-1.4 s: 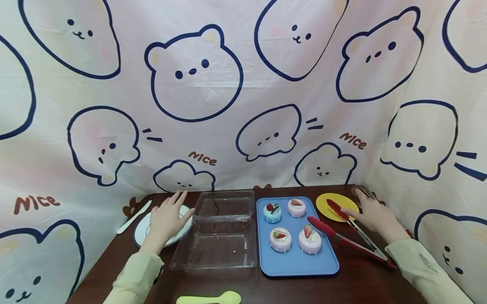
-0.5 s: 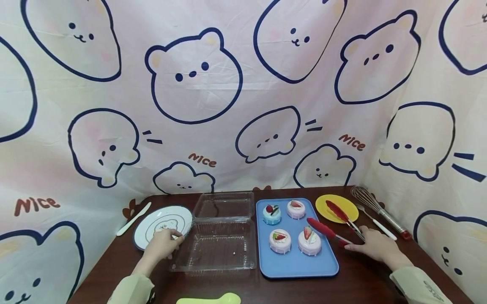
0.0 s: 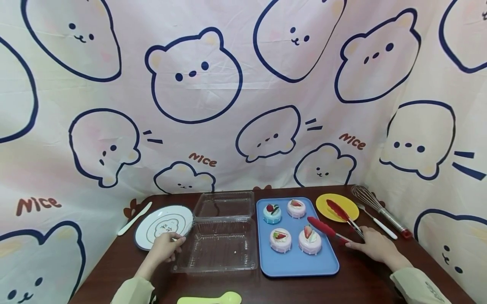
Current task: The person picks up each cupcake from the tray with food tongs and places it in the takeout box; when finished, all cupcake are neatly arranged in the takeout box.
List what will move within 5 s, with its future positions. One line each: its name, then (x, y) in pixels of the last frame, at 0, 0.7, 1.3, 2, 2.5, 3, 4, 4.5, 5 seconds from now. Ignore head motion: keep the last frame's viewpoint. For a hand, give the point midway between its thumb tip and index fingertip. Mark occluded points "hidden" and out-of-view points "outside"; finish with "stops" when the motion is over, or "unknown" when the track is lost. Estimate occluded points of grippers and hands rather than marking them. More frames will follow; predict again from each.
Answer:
red-tipped metal food tongs: (351, 237) (354, 231) (350, 236) (347, 251) (346, 255) (346, 255) (308, 229) (246, 229) (229, 243)
pink cupcake with upright strawberry: (310, 241) (310, 241) (310, 241) (310, 241) (310, 241) (309, 239) (273, 205) (214, 218) (201, 234)
right hand: (351, 237) (357, 233) (355, 238) (352, 251) (351, 256) (352, 257) (312, 228) (251, 232) (232, 241)

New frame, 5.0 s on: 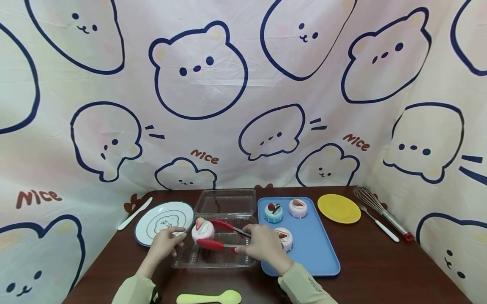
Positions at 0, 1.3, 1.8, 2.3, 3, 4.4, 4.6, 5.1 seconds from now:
red-tipped metal food tongs: (231, 241) (228, 243) (228, 244) (228, 244) (229, 244) (317, 257) stops
right hand: (234, 239) (230, 243) (231, 246) (231, 244) (231, 243) (321, 259) stops

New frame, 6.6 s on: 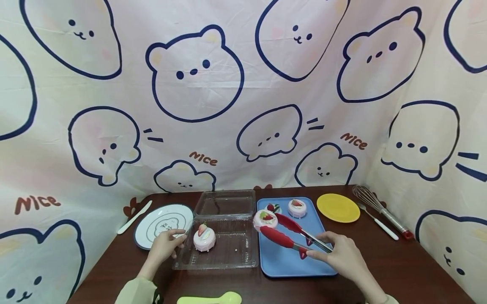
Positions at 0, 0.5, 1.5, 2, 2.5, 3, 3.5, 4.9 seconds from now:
red-tipped metal food tongs: (304, 241) (268, 242) (246, 250) (241, 249) (241, 247) (241, 246) (241, 248) (251, 240)
pink cupcake with strawberry slice and green leaf: (265, 220) (228, 228) (211, 249) (209, 250) (209, 251) (213, 251) (213, 253) (213, 256)
right hand: (306, 245) (271, 243) (249, 250) (244, 246) (244, 246) (245, 245) (244, 246) (253, 237)

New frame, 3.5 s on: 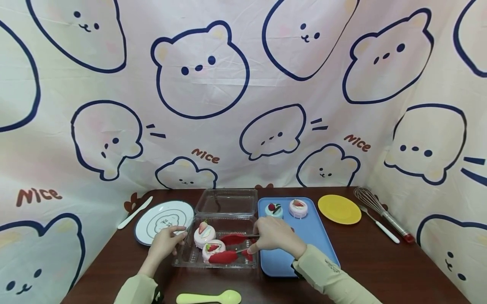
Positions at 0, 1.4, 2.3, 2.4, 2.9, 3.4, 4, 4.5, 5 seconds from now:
red-tipped metal food tongs: (243, 247) (252, 239) (324, 218) (325, 218) (322, 223) (322, 224) (322, 224) (315, 216) (290, 225)
pink cupcake with flat strawberry slice: (298, 208) (298, 208) (298, 208) (298, 208) (298, 208) (298, 207) (298, 207) (287, 196) (254, 207)
right hand: (245, 245) (255, 236) (326, 222) (328, 224) (325, 227) (325, 228) (325, 229) (318, 219) (292, 227)

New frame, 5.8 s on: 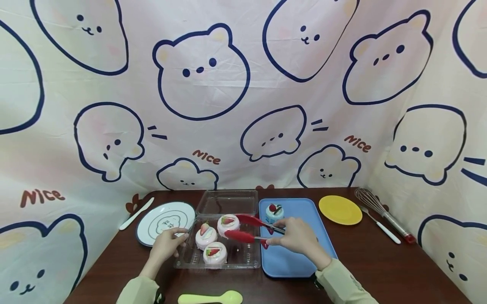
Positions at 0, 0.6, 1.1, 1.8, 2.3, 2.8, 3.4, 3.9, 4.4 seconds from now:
pink cupcake with flat strawberry slice: (228, 225) (226, 230) (227, 229) (227, 232) (227, 234) stops

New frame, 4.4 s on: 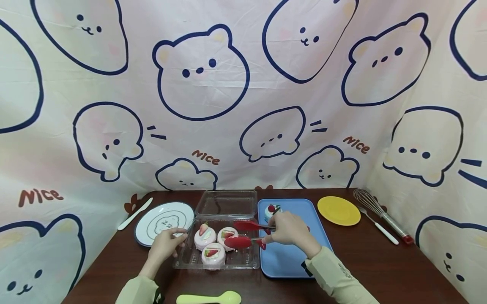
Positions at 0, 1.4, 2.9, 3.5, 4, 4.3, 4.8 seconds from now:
red-tipped metal food tongs: (258, 235) (274, 223) (297, 224) (297, 225) (299, 225) (296, 226) (282, 242)
blue cupcake with cherry: (272, 211) (272, 211) (274, 213) (273, 213) (273, 212) (264, 211) (243, 234)
right hand: (261, 236) (274, 225) (299, 227) (299, 228) (301, 226) (297, 228) (282, 242)

